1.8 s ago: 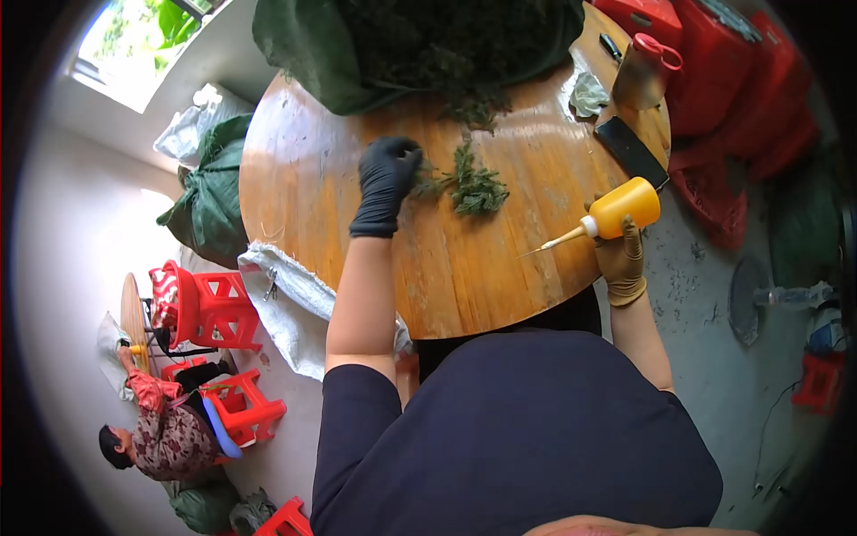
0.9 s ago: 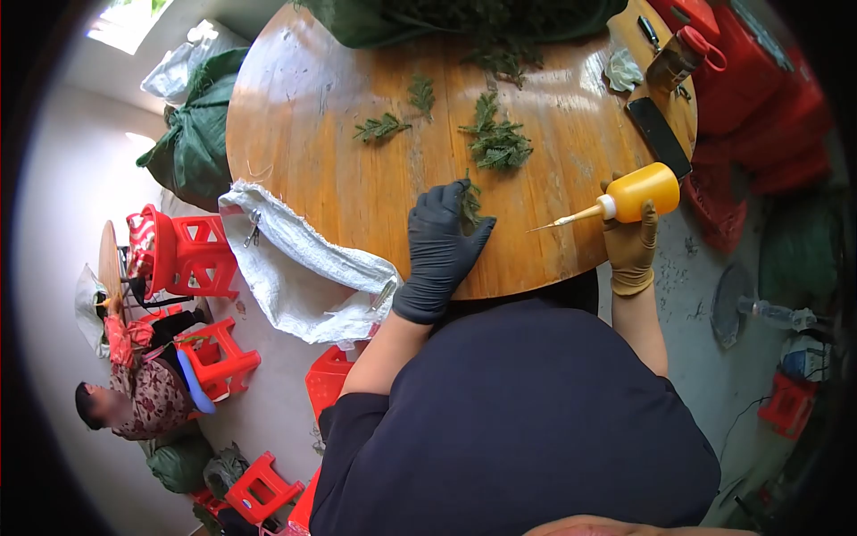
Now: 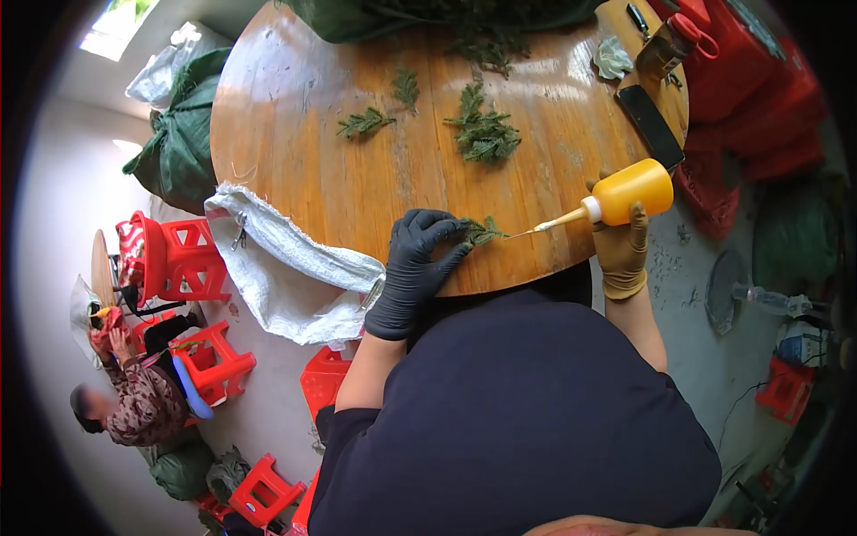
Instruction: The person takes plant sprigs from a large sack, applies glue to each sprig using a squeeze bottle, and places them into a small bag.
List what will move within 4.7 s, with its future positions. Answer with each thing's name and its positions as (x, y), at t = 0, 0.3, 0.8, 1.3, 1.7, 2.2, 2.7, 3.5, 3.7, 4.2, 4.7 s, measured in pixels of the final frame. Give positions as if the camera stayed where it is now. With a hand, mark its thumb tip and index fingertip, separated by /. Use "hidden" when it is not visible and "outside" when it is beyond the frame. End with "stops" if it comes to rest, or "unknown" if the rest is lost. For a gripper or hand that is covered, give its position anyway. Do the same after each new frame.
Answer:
yellow glue squeeze bottle: (629, 193) (598, 191) (578, 190) (597, 197) (616, 201) (637, 192) (635, 176) (624, 190) (602, 184) (580, 183) (613, 195)
green plant sprig: (481, 230) (478, 228) (476, 230) (485, 226) (491, 223) (357, 225) hidden hidden hidden hidden hidden
green plant sprig: (364, 123) (364, 123) (364, 123) (364, 123) (364, 123) (364, 123) (364, 123) (480, 226) (485, 224) stops
left hand: (463, 249)/(461, 227) (466, 243)/(463, 221) (467, 244)/(462, 221) (485, 236)/(484, 210) (489, 236)/(489, 213) (362, 239)/(346, 224) (356, 159)/(347, 131) (483, 240)/(477, 207) (478, 238)/(474, 213) stops
right hand: (637, 203)/(623, 171) (597, 203)/(593, 167) (565, 203)/(565, 170) (584, 209)/(587, 175) (602, 212)/(608, 179) (640, 197)/(632, 170) (642, 186)/(632, 156) (621, 200)/(619, 169) (594, 199)/(596, 163) (565, 199)/(566, 165) (597, 205)/(604, 178)

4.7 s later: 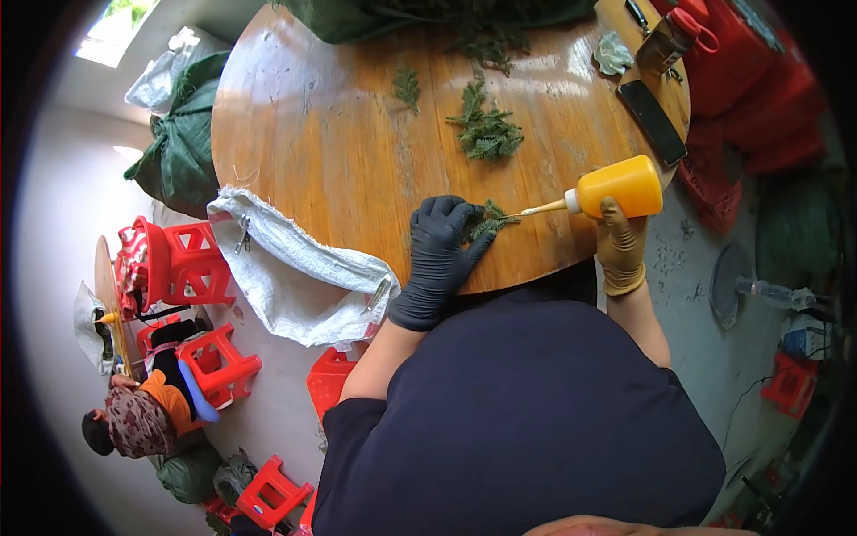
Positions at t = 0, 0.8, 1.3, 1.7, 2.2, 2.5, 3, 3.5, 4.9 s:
yellow glue squeeze bottle: (617, 190) (630, 172) (635, 174) (632, 170) (607, 185) (586, 191) (598, 192) (622, 183) (641, 169)
green plant sprig: (490, 218) (287, 288) hidden hidden hidden hidden hidden hidden hidden
green plant sprig: (406, 88) (406, 88) (408, 94) (456, 208) (487, 233) (478, 235) (480, 236) (484, 233) hidden
left hand: (485, 233)/(478, 213) (296, 285)/(272, 280) (395, 104)/(409, 79) (453, 220)/(441, 196) (478, 248)/(468, 223) (477, 245)/(468, 223) (477, 246)/(467, 225) (476, 244)/(467, 225) (403, 123)/(393, 101)
right hand: (602, 201)/(608, 174) (630, 180)/(626, 153) (641, 184)/(631, 155) (638, 181)/(625, 152) (605, 192)/(598, 169) (578, 199)/(571, 173) (584, 201)/(586, 177) (613, 192)/(617, 170) (648, 180)/(631, 152)

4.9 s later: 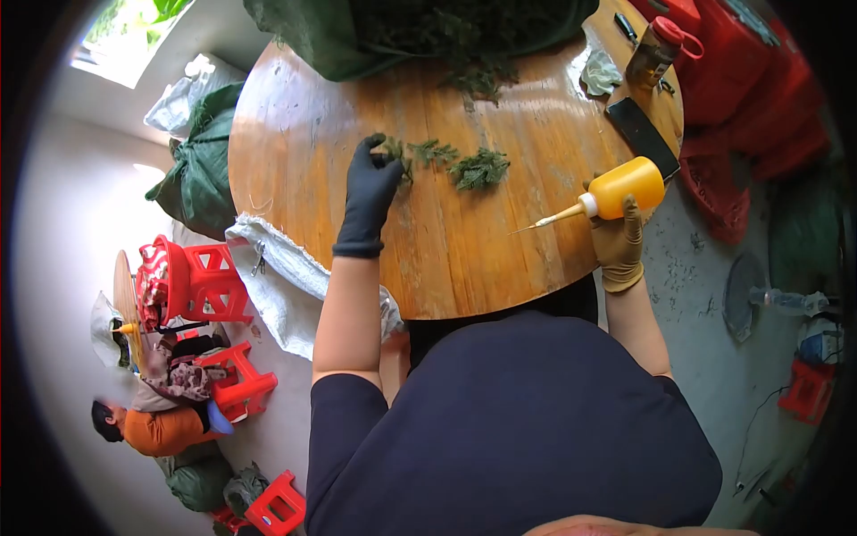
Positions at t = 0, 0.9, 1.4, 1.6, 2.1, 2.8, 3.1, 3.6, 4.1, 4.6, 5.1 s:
yellow glue squeeze bottle: (624, 189) (621, 190) (619, 189) (615, 190) (576, 198) (581, 199) (555, 203) (568, 191) (593, 185) (614, 183) (610, 183)
green plant sprig: (395, 154) (463, 258) (467, 257) (473, 256) (466, 258) (470, 256) (471, 256) (473, 253) (474, 252) (312, 273) hidden
left hand: (397, 159)/(389, 138) (454, 273)/(452, 244) (446, 270)/(445, 253) (456, 270)/(452, 253) (460, 266)/(452, 253) (464, 268)/(455, 253) (465, 267)/(455, 251) (463, 266)/(455, 250) (463, 265)/(456, 249) (320, 290)/(305, 285) (362, 237)/(352, 216)
right hand: (630, 200)/(615, 172) (626, 199)/(615, 174) (624, 198)/(614, 173) (613, 199)/(611, 171) (576, 211)/(562, 184) (579, 212)/(576, 179) (545, 218)/(545, 182) (556, 204)/(560, 174) (583, 194)/(587, 168) (612, 193)/(611, 164) (610, 194)/(611, 166)

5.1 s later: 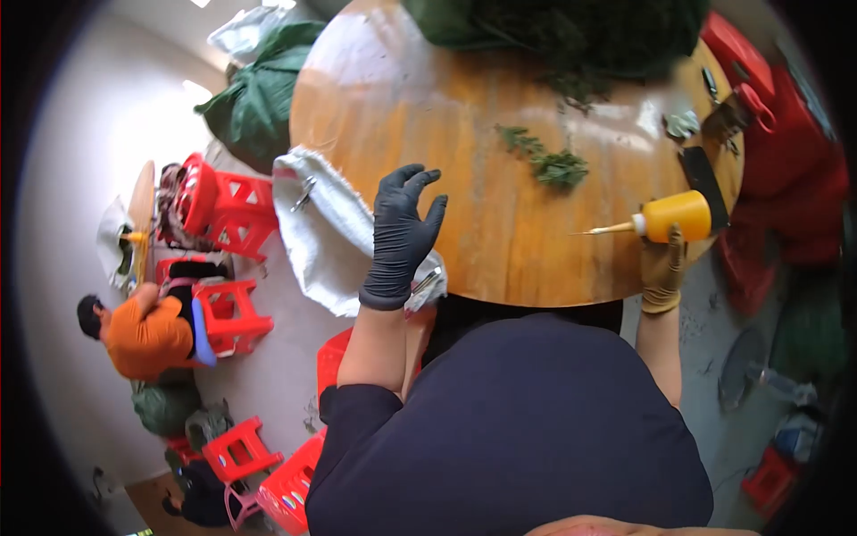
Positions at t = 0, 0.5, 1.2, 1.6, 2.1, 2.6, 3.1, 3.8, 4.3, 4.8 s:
yellow glue squeeze bottle: (674, 217) (678, 221) (677, 232) (648, 231) (632, 233) (655, 235) (676, 237) (687, 231) (685, 229) (658, 223)
green plant sprig: (518, 141) (511, 147) (535, 253) (536, 257) (532, 257) (534, 256) (519, 248) hidden hidden hidden
green plant sprig: hidden hidden hidden hidden hidden hidden hidden (564, 170) (534, 231) (539, 241)
left hand: (437, 197)/(434, 174) (509, 156)/(505, 133) (528, 262)/(528, 233) (527, 265)/(525, 238) (528, 264)/(523, 240) (526, 265)/(523, 241) (495, 256)/(500, 235) (536, 167)/(543, 146) (502, 235)/(515, 220) (523, 252)/(528, 227)
right hand: (673, 227)/(677, 203) (676, 228)/(676, 204) (677, 240)/(674, 216) (644, 238)/(643, 213) (620, 241)/(623, 214) (642, 243)/(651, 218) (674, 243)/(674, 220) (690, 240)/(684, 213) (689, 239)/(682, 211) (652, 232)/(654, 204)

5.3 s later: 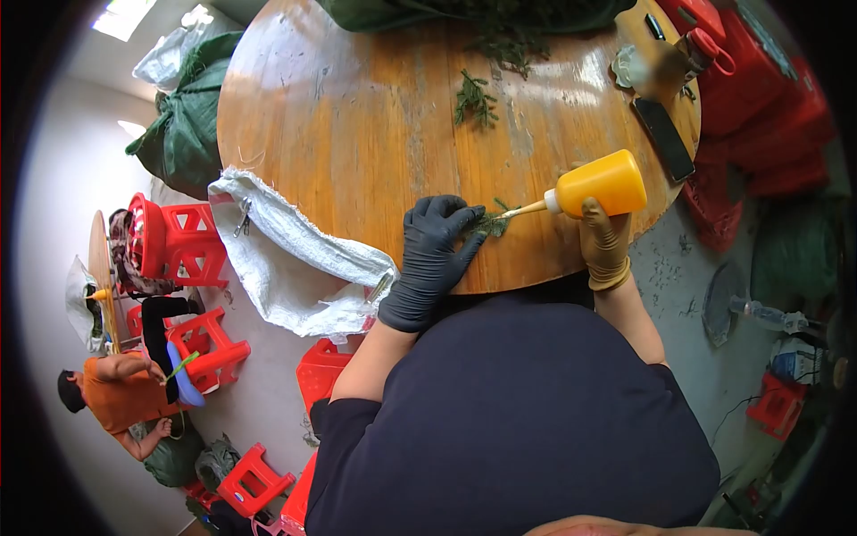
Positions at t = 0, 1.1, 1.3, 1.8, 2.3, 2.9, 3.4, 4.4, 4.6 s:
yellow glue squeeze bottle: (599, 186) (646, 178) (644, 177) (617, 191) (599, 189) (618, 188) (622, 189) (631, 192) (632, 196)
green plant sprig: (490, 222) (403, 228) (366, 264) (464, 249) (465, 249) (298, 255) hidden hidden hidden
left hand: (476, 234)/(478, 210) (391, 245)/(385, 226) (359, 277)/(348, 261) (447, 260)/(450, 240) (447, 259)/(449, 239) (311, 266)/(292, 255) (442, 134)/(456, 104) (448, 257)/(462, 229) (459, 254)/(463, 228)
right hand: (584, 200)/(584, 167) (652, 187)/(640, 160) (648, 186)/(637, 158) (614, 200)/(610, 173) (589, 200)/(590, 172) (617, 199)/(609, 171) (621, 199)/(615, 172) (634, 201)/(619, 175) (636, 206)/(620, 179)

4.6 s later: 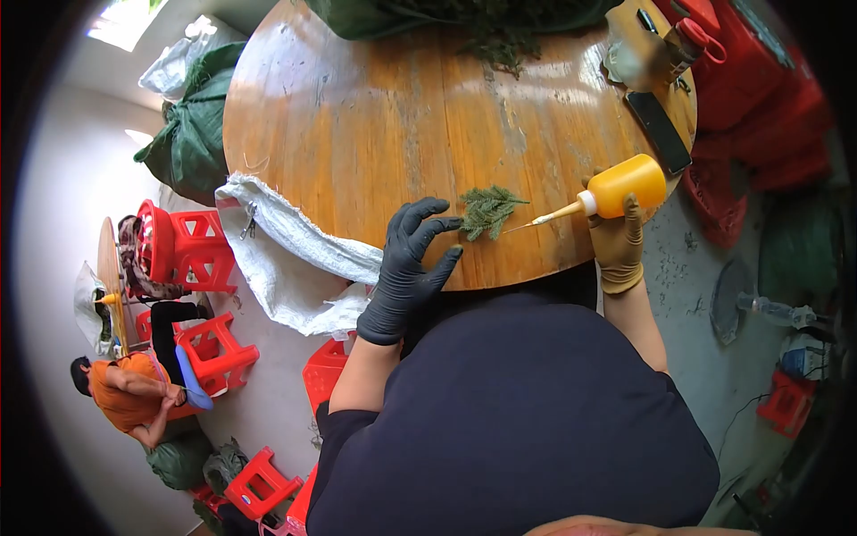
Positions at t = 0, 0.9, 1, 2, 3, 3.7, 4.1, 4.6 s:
yellow glue squeeze bottle: (625, 188) (624, 191) (618, 191) (608, 184) (641, 183) (640, 183) (608, 169) (622, 175)
green plant sprig: (479, 224) (491, 220) (493, 220) (498, 223) (303, 261) hidden hidden hidden
green plant sprig: (493, 201) (493, 201) (493, 201) (493, 201) (493, 201) (507, 193) stops
left hand: (454, 250)/(457, 224) (472, 235)/(476, 213) (474, 238)/(477, 213) (484, 234)/(486, 213) (311, 269)/(296, 254) (504, 202)/(504, 181) stops
right hand: (629, 197)/(614, 172) (622, 202)/(621, 170) (616, 201)/(615, 169) (596, 195)/(600, 168) (646, 191)/(633, 162) (640, 188)/(636, 164) (595, 176)/(598, 153) (607, 182)/(615, 159)

